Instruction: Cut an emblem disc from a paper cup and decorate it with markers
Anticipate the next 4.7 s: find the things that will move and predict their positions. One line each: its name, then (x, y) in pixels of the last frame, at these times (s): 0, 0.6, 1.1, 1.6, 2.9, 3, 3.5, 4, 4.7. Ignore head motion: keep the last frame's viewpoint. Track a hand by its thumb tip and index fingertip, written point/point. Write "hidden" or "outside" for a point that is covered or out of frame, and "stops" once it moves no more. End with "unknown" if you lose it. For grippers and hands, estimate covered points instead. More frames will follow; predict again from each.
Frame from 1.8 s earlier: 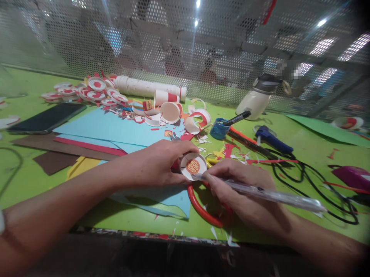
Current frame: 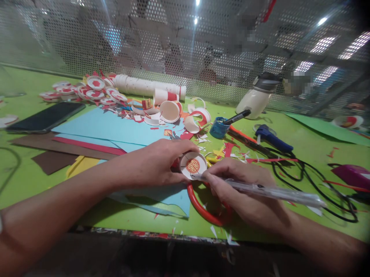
red and white paper cup with emblem base: (193, 165) (193, 166) (193, 166) (193, 166) (193, 168) (193, 168) (194, 165) (201, 165) (202, 151)
translucent white marker pen: (262, 191) (263, 191) (262, 192) (263, 191) (249, 175) (249, 175) (279, 157) (256, 166) (261, 159)
left hand: (194, 178)/(199, 163) (194, 178)/(193, 167) (193, 178)/(195, 165) (194, 178)/(198, 164) (193, 180)/(203, 159) (193, 180)/(203, 160) (193, 177)/(205, 154) (198, 181)/(210, 152) (200, 166)/(206, 138)
right hand: (208, 177)/(204, 183) (207, 177)/(203, 182) (206, 179)/(203, 185) (208, 176)/(202, 180) (203, 173)/(205, 184) (202, 172)/(203, 183) (233, 137)/(224, 141) (215, 150)/(205, 154) (218, 147)/(207, 155)

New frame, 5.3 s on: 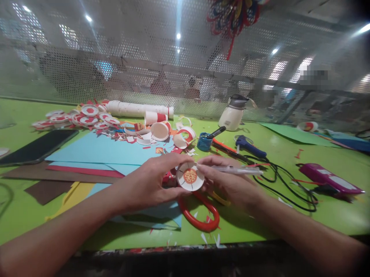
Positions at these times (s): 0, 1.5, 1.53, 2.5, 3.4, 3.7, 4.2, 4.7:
red and white paper cup with emblem base: (189, 176) (184, 167) (184, 168) (183, 170) stops
translucent white marker pen: (232, 170) (231, 169) (233, 169) (241, 182) (242, 188) (242, 188) (243, 189) (243, 191)
left hand: (188, 189)/(195, 163) (184, 182)/(189, 156) (184, 182)/(188, 156) (185, 183)/(189, 160) stops
right hand: (198, 165)/(197, 170) (198, 163)/(196, 166) (201, 161)/(198, 163) (200, 178)/(198, 181) (198, 181)/(195, 183) (198, 181)/(195, 181) (199, 181)/(196, 183) (200, 182)/(195, 185)

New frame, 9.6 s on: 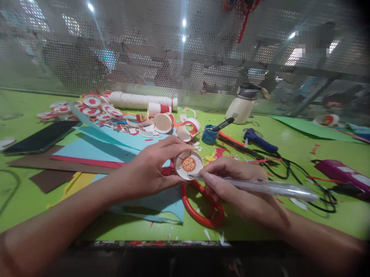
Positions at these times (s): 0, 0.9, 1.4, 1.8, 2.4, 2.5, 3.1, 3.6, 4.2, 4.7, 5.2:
red and white paper cup with emblem base: (187, 164) (188, 165) (188, 167) (188, 167) (190, 168) (191, 171) (192, 162) (189, 163) (188, 159) (186, 162) (187, 164)
translucent white marker pen: (257, 186) (256, 187) (250, 188) (252, 185) (267, 165) (247, 168) (239, 160) (238, 162) (237, 164) (261, 148) (247, 167)
left hand: (188, 177)/(195, 152) (188, 175)/(197, 155) (189, 176)/(198, 158) (189, 177)/(200, 158) (188, 180)/(200, 156) (189, 183)/(203, 158) (189, 175)/(199, 148) (191, 177)/(196, 150) (190, 174)/(192, 145) (188, 177)/(190, 154) (189, 179)/(192, 156)
right hand: (204, 177)/(201, 182) (205, 177)/(200, 183) (200, 183)/(196, 187) (201, 179)/(197, 185) (224, 144)/(214, 148) (207, 153)/(203, 159) (203, 153)/(199, 162) (200, 159)/(195, 170) (199, 158)/(195, 173) (223, 147)/(212, 156) (204, 168)/(202, 171)

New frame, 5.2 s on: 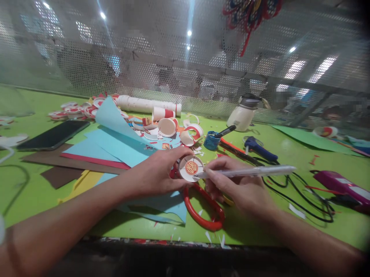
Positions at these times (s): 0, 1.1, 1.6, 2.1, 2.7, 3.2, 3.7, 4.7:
translucent white marker pen: (247, 172) (252, 177) (250, 177) (253, 179) stops

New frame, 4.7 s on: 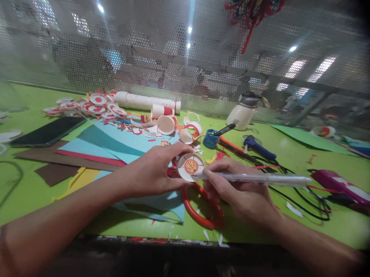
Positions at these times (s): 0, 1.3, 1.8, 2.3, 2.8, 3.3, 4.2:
translucent white marker pen: (254, 178) (261, 185) (258, 183) (258, 184) (256, 184) (262, 183) (259, 189)
left hand: (191, 181)/(194, 157) (193, 184)/(191, 161) (192, 186)/(190, 163) stops

